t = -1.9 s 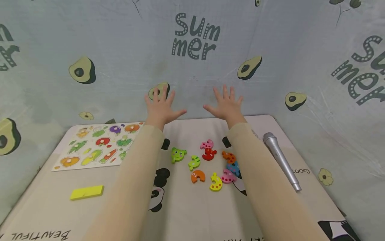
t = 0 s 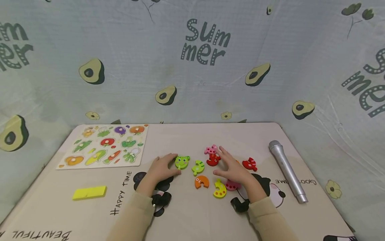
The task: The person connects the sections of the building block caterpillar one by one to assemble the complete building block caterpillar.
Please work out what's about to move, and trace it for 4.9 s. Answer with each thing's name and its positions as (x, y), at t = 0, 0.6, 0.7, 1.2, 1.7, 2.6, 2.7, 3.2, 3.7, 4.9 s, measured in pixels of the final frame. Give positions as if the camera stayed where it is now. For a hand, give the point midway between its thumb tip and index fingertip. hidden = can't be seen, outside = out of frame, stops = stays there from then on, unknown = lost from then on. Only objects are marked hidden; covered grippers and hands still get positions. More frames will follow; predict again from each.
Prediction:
red caterpillar segment: (214, 160) (212, 161) (212, 161) (213, 163) (212, 164) (185, 171) (184, 172) (183, 172) stops
right hand: (211, 160) (208, 163) (208, 163) (209, 163) (209, 163) (182, 168) (181, 169) stops

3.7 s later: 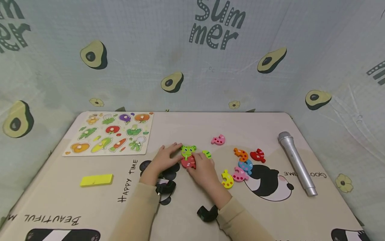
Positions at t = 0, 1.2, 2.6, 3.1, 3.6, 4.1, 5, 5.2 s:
right hand: (186, 160) (185, 162) (236, 153) stops

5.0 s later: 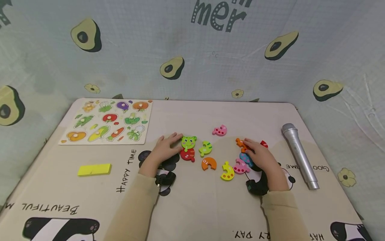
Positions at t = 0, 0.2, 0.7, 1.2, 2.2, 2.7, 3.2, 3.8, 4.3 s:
orange dotted caterpillar segment: (241, 144) (241, 143) (237, 147) (235, 147) (192, 164) (195, 162) stops
orange caterpillar tail piece: (209, 163) (209, 163) (209, 163) (209, 163) (214, 158) (217, 156) (218, 154) stops
right hand: (241, 146) (241, 145) (233, 147) (230, 147) (188, 162) (190, 160) stops

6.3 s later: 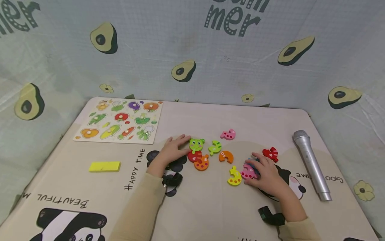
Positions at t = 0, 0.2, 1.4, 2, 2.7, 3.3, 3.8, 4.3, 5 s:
pink dotted caterpillar segment: (248, 173) (248, 172) (245, 164) (211, 160) (209, 156) stops
yellow dotted caterpillar segment: (235, 177) (235, 177) (235, 177) (235, 177) (235, 177) (235, 177) (235, 177) (235, 177) (230, 168)
right hand: (243, 171) (242, 171) (237, 165) (206, 161) (206, 156) (206, 157) (206, 157) (218, 147) (212, 142)

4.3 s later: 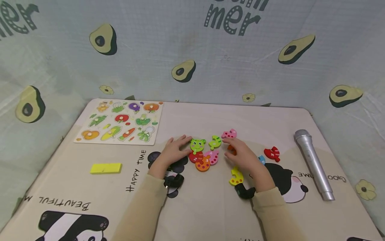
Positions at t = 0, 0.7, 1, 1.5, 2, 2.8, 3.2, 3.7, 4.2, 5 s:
green caterpillar body segment: (215, 142) (214, 143) (214, 143) (215, 143) (226, 147) (230, 152) (231, 149) (224, 151) (219, 150) (219, 150)
yellow dotted caterpillar segment: (236, 177) (231, 168) stops
right hand: (220, 148) (213, 142) (213, 142) (214, 141) (222, 146) (223, 149) (224, 148) (217, 154) (216, 150) (215, 149)

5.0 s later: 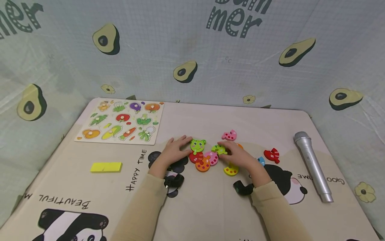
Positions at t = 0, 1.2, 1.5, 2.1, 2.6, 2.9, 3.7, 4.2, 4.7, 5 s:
blue caterpillar segment: (261, 161) (258, 162) (257, 162) (256, 163) (256, 162) (250, 157) (229, 157) stops
yellow dotted caterpillar segment: (231, 170) (231, 170) (231, 170) (231, 170) (231, 170) (231, 170) (231, 177) stops
right hand: (216, 150) (241, 150) (254, 159) (252, 161) (253, 160) (245, 156) (224, 156) (223, 157) stops

